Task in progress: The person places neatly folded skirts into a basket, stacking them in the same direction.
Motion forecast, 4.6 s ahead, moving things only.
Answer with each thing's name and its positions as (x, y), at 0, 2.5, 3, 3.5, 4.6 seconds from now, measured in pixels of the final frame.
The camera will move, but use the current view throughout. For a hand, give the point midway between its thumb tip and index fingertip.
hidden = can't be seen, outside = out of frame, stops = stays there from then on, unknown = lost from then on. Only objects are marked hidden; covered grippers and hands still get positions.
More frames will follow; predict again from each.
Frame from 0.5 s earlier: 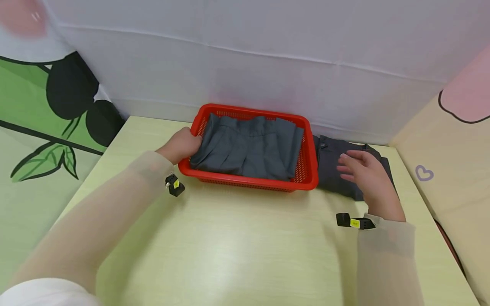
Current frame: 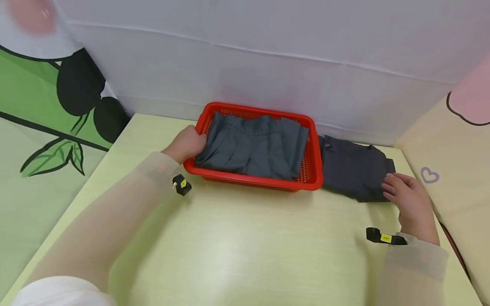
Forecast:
dark gray folded pleated skirt with button: (354, 169) hidden hidden hidden (358, 216)

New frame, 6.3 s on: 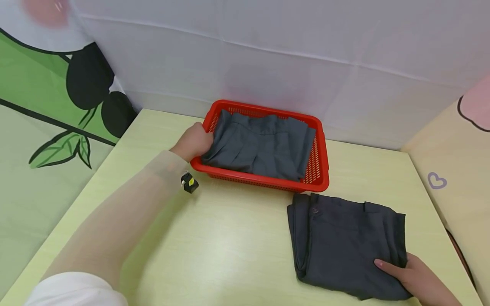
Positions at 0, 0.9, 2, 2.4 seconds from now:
dark gray folded pleated skirt with button: (348, 246) (290, 240) (262, 227) (262, 227)
right hand: (369, 253) (311, 246) (282, 230) (283, 231)

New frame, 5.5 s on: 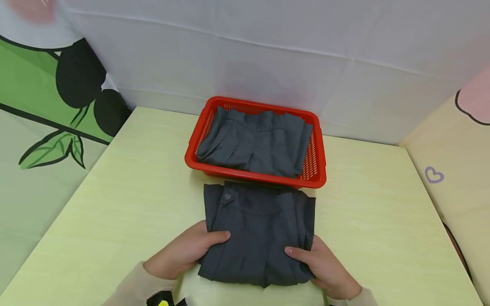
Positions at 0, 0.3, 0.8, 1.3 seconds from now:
right hand: (276, 236) (280, 236) (286, 236) (294, 230)

